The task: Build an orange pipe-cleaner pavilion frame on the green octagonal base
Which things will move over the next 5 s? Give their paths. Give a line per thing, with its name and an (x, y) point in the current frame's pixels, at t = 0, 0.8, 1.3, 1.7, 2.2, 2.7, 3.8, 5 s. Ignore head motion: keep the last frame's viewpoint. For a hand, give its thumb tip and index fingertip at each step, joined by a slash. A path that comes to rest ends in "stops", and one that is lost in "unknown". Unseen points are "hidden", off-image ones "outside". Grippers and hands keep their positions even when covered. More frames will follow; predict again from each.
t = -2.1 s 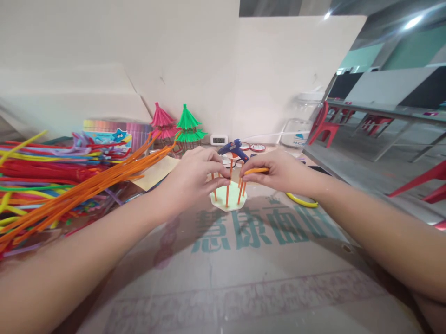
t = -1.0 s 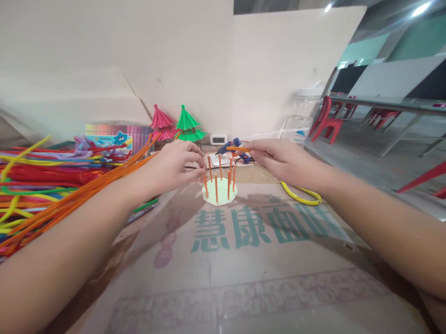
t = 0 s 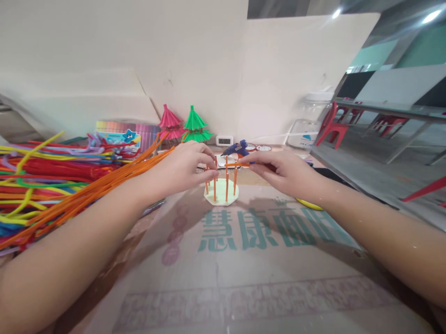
short orange pipe cleaner: (237, 165) (247, 169) (236, 167) (233, 169) (238, 171) (231, 172) (226, 172) (227, 177)
left hand: (220, 173)/(217, 175) (224, 178)/(225, 179) (225, 173)/(227, 170) (227, 175)/(227, 173) (224, 181)/(231, 168) (236, 185)/(234, 179) (212, 169)/(217, 173) (218, 178)/(219, 176)
right hand: (250, 166)/(238, 165) (245, 174)/(243, 178) (251, 170)/(231, 160) (247, 170)/(231, 164) (241, 175)/(237, 176) (241, 174)/(230, 177) (236, 175)/(228, 173) (233, 176)/(229, 178)

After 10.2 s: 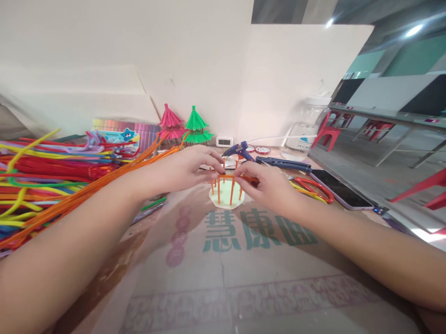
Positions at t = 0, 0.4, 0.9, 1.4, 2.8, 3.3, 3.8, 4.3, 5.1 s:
short orange pipe cleaner: (232, 176) (232, 177) (231, 177) (231, 176) (243, 160) (246, 157) (246, 164) (244, 166) (237, 176)
left hand: (220, 175)/(225, 179) (223, 172)/(225, 176) (222, 175)/(224, 179) (222, 177)/(222, 180) (220, 186)/(232, 176) (216, 187)/(223, 187) (225, 191)/(224, 190) (226, 192)/(226, 191) (226, 179)/(228, 178)
right hand: (238, 180)/(235, 180) (238, 179)/(236, 179) (239, 180)/(236, 180) (239, 180)/(236, 180) (251, 159)/(251, 162) (255, 160)/(252, 161) (255, 164)/(254, 165) (255, 167)/(254, 168) (248, 178)/(245, 178)

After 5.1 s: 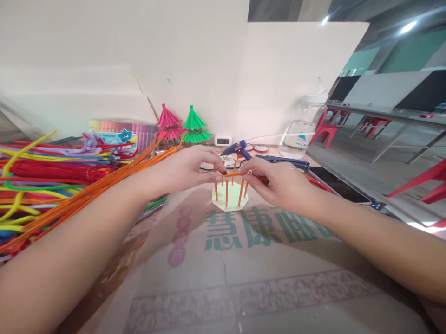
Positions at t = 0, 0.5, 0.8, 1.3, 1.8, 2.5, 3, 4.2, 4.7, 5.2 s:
left hand: (226, 178)/(227, 177) (230, 183)/(230, 185) (229, 180)/(229, 182) (228, 184)/(226, 185) (226, 192)/(220, 191) (223, 206)/(220, 213) (222, 204)/(220, 210) (222, 202)/(221, 205) stops
right hand: (248, 177)/(244, 177) (249, 175)/(247, 176) (251, 173)/(247, 173) (252, 169)/(249, 169) (253, 173)/(245, 166) (252, 188)/(243, 193) stops

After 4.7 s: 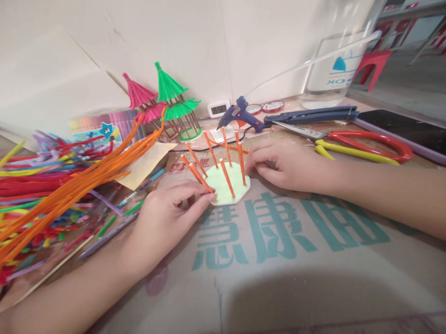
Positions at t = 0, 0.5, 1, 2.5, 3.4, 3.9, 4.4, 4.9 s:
green octagonal base with orange posts: (227, 183) (228, 183) (228, 184) (224, 189) (224, 189) (220, 192) (216, 201) (199, 196)
long orange pipe cleaner: hidden hidden hidden (246, 70) (283, 108) (258, 141) (258, 71) (284, 90)
left hand: (212, 197)/(213, 199) (214, 196)/(217, 199) (215, 197)/(218, 200) (154, 84)/(167, 51) (182, 158)/(190, 133) (196, 169)/(200, 167) (196, 175)/(198, 176) (154, 118)/(172, 132)
right hand: (258, 167)/(247, 175) (257, 168)/(247, 175) (258, 167)/(247, 175) (285, 86)/(281, 88) (237, 159)/(232, 143) (235, 161)/(240, 162) (259, 84)/(241, 103) (259, 105)/(250, 118)

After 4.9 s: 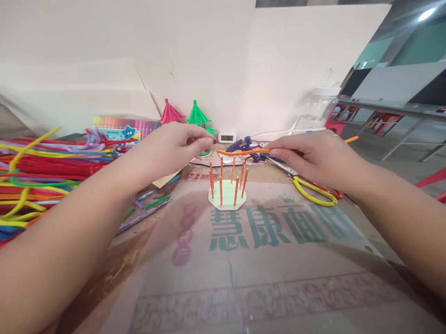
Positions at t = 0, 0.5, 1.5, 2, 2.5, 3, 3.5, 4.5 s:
long orange pipe cleaner: (282, 148) (296, 159) (285, 172) stops
left hand: (212, 146)/(212, 152) (229, 156)/(225, 165) (228, 184)/(225, 184) (223, 182)/(226, 183) (221, 177)/(224, 180) (222, 173)/(222, 179) (220, 173)/(221, 180) (223, 178)/(221, 180)
right hand: (270, 153)/(262, 156) (240, 152)/(232, 156) (242, 175)/(228, 176) (240, 176)/(229, 175) (240, 177)/(229, 176) (240, 177)/(230, 178) (240, 177)/(230, 177) (243, 175)/(230, 173)

